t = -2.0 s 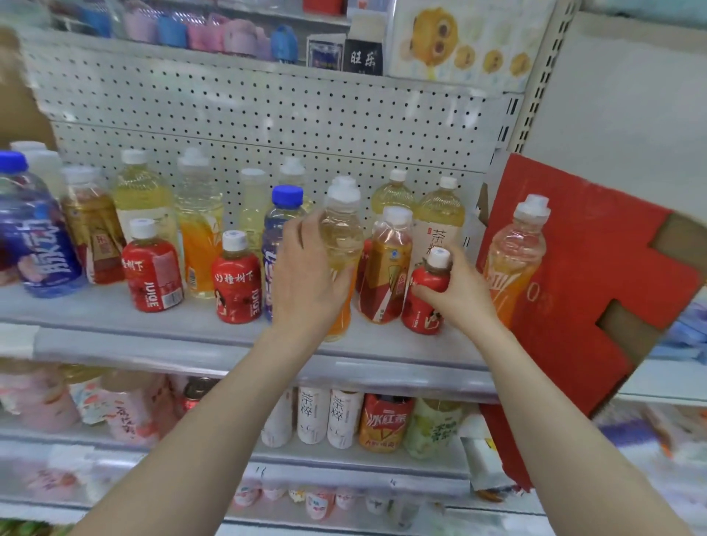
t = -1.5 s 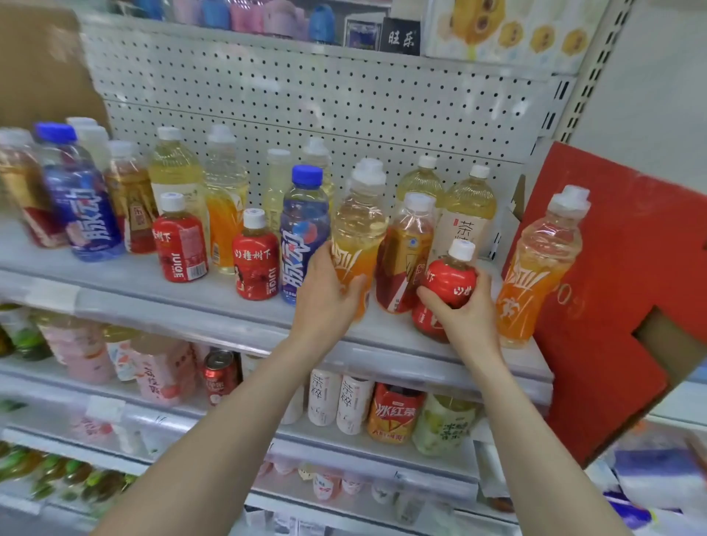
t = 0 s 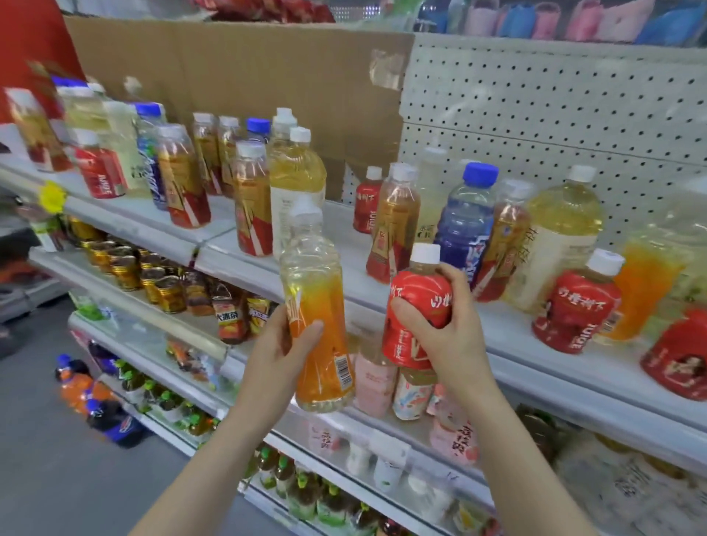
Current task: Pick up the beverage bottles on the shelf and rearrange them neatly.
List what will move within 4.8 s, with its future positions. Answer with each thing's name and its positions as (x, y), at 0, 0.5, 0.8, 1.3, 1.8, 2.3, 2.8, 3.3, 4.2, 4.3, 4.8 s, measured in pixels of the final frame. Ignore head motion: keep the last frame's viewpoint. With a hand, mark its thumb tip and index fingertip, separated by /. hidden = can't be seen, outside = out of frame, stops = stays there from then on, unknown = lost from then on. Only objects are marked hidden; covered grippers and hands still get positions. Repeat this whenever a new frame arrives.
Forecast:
orange sports drink bottle: (316, 315) (234, 245) (212, 243) (206, 240) (210, 240) (184, 247) (73, 246) (28, 194) (50, 190) (45, 191) (11, 173)
small red juice bottle: (418, 309) (324, 241) (325, 238) (338, 225) (338, 223) (338, 223) (338, 223) hidden hidden hidden hidden
gold and red energy drink bottle: (393, 225) (393, 225) (393, 225) (393, 225) (392, 223) (345, 206) (180, 217) (154, 172) (194, 168) stops
left hand: (322, 324)/(319, 306) (230, 258)/(242, 248) (205, 256)/(221, 245) (206, 246)/(214, 237) (191, 243)/(226, 236) (174, 241)/(198, 238) (62, 242)/(88, 236) (16, 192)/(45, 189) (42, 185)/(63, 186) (38, 185)/(60, 185) (22, 185)/(27, 173)
right hand: (392, 303)/(429, 263) (298, 242)/(337, 205) (307, 230)/(355, 207) (333, 228)/(366, 204) (365, 225)/(427, 212) (314, 215)/(367, 194) (154, 215)/(194, 194) (132, 168)/(178, 149) (129, 129)/(148, 111) (68, 123)/(91, 116) outside/(27, 131)

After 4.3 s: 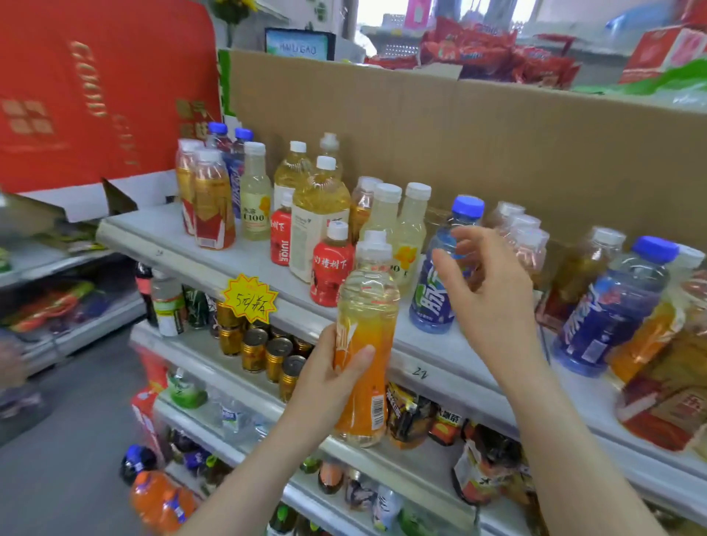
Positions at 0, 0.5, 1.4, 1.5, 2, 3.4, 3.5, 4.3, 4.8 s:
orange sports drink bottle: (366, 345) (288, 304) (253, 230) (253, 224) (241, 209) (310, 192) (308, 193) (274, 165) (244, 140)
small red juice bottle: (282, 230) (282, 230) (250, 223) (233, 221) (208, 211) stops
large tea bottle with white label: (292, 179) (292, 179) (292, 179) (292, 179) (289, 194) (258, 190) (257, 191) (232, 161) (243, 176)
large tea bottle with white label: (319, 219) (319, 219) (319, 219) (319, 219) (319, 219) (319, 219) (319, 219) (277, 164) (225, 203)
left hand: (379, 346)/(365, 326) (298, 319)/(284, 292) (275, 205)/(288, 193) (260, 205)/(275, 189) (303, 155)/(295, 151) (269, 185)/(273, 138) (269, 186)/(273, 138) (257, 194)/(256, 145) (204, 209)/(201, 176)
right hand: (441, 250)/(454, 233) (279, 235)/(297, 232) (273, 163)/(289, 174) (272, 157)/(287, 166) (265, 153)/(275, 155) (312, 160)/(329, 153) (312, 154)/(338, 139) (275, 88)/(298, 100) (278, 127)/(288, 146)

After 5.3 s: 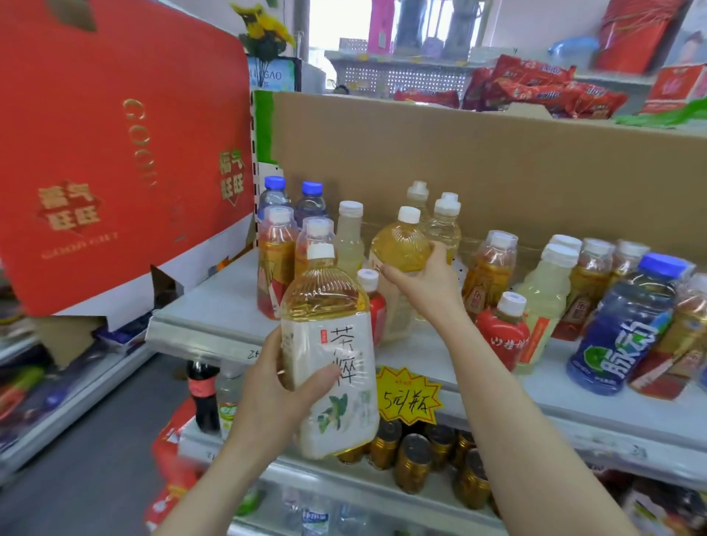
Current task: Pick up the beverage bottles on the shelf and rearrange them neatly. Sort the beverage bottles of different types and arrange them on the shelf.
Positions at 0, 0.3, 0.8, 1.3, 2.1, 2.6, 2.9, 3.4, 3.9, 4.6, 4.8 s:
large tea bottle with white label: (400, 269) (421, 294) (447, 282) outside outside outside outside outside outside outside outside
large tea bottle with white label: (329, 354) (329, 352) (337, 351) (493, 456) outside outside outside outside outside outside outside
left hand: (351, 372)/(314, 330) (342, 372)/(316, 330) (333, 369)/(325, 323) (485, 468)/(464, 410) outside outside outside outside outside outside outside
right hand: (383, 264)/(420, 240) (402, 287)/(458, 251) (440, 267)/(508, 226) (653, 487)/outside outside outside outside outside outside outside outside

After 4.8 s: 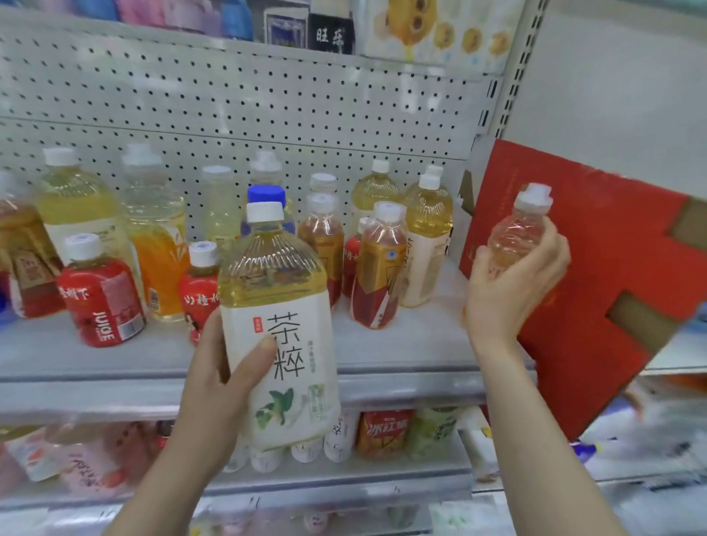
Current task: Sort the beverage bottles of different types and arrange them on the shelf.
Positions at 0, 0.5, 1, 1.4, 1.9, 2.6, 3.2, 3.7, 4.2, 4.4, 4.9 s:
large tea bottle with white label: (279, 329) (448, 287) (474, 273) (509, 245) (471, 272) (469, 263) (475, 266) (475, 266) (475, 266) hidden hidden
orange sports drink bottle: (511, 254) (548, 252) (539, 279) (460, 299) (333, 317) (276, 307) (261, 305) (229, 333) outside outside outside
gold and red energy drink bottle: (379, 266) (379, 266) (379, 266) (379, 266) (379, 266) (379, 266) (387, 276) (395, 267) (215, 363) (44, 415) outside
left hand: (266, 361)/(257, 306) (457, 305)/(420, 256) (477, 291)/(450, 241) (492, 345)/(463, 299) (357, 351)/(334, 313) (300, 339)/(276, 298) (284, 331)/(262, 298) (237, 347)/(235, 323) outside outside unknown
right hand: (485, 248)/(544, 224) (526, 233)/(588, 191) (516, 258)/(577, 213) (489, 239)/(507, 209) (444, 256)/(507, 216) (452, 233)/(509, 200) (364, 238)/(401, 225) (364, 274)/(407, 233) (151, 372)/(209, 314) outside/(28, 356) outside

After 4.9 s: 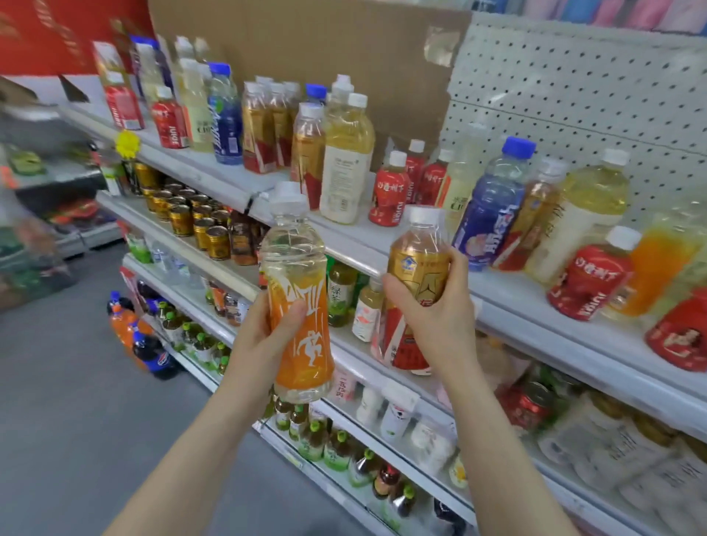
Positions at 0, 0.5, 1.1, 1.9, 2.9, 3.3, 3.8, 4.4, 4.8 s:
orange sports drink bottle: (297, 298) (204, 226) (136, 176) (150, 160) (113, 150) (74, 116) (47, 75) (77, 88) (83, 91)
gold and red energy drink bottle: (414, 292) (289, 215) (230, 149) (257, 137) (264, 142) stops
blue Mizone bottle with lime label: (225, 115) (225, 115) (225, 115) (225, 115) (225, 116) (137, 62) outside (136, 48) (142, 62)
left hand: (300, 305)/(302, 284) (193, 215)/(200, 208) (113, 159)/(129, 160) (125, 142)/(144, 148) (89, 133)/(104, 133) (53, 98)/(68, 104) (23, 50)/(42, 60) (58, 66)/(71, 71) (63, 72)/(74, 72)
right hand: (386, 279)/(429, 245) (257, 202)/(291, 177) (189, 126)/(229, 115) (230, 122)/(261, 95) (201, 95)/(234, 79) (106, 32)/(124, 15) outside (110, 39)/(134, 28) (123, 53)/(139, 53)

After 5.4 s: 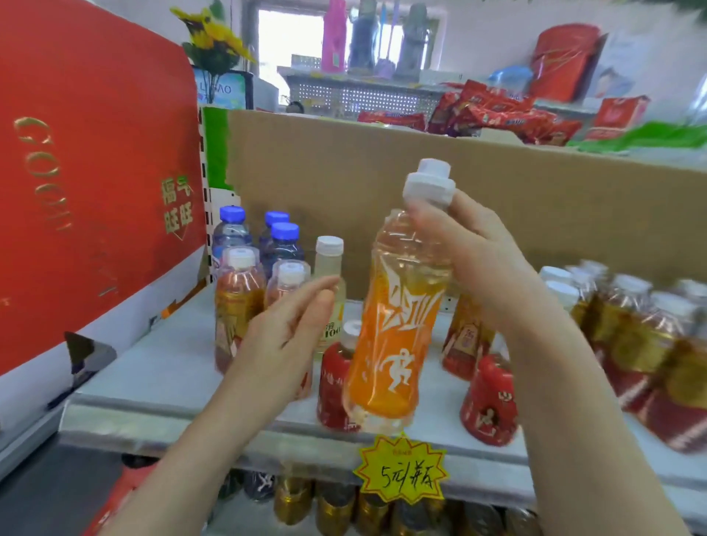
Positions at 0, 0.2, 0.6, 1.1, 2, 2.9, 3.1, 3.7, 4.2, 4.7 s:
small red juice bottle: (338, 381) (338, 381) (313, 365) (249, 376) (277, 392) (384, 422) (472, 442) outside outside outside
orange sports drink bottle: (399, 304) (468, 292) (381, 311) (364, 290) (375, 286) (375, 286) (375, 286) (375, 286) hidden hidden
pale yellow C100 bottle: (328, 290) (328, 290) (328, 290) (328, 290) (373, 334) (536, 410) (629, 439) outside outside outside
left hand: (338, 296)/(350, 278) (390, 374)/(371, 304) (349, 382)/(310, 317) (274, 383)/(231, 320) (290, 387)/(270, 329) (407, 426)/(383, 359) (536, 451)/(469, 371) outside outside outside
right hand: (409, 203)/(396, 206) (460, 205)/(459, 208) (373, 261)/(387, 263) (357, 247)/(386, 221) (369, 286)/(387, 260) (517, 402)/(567, 365) (619, 430)/(663, 393) outside outside outside

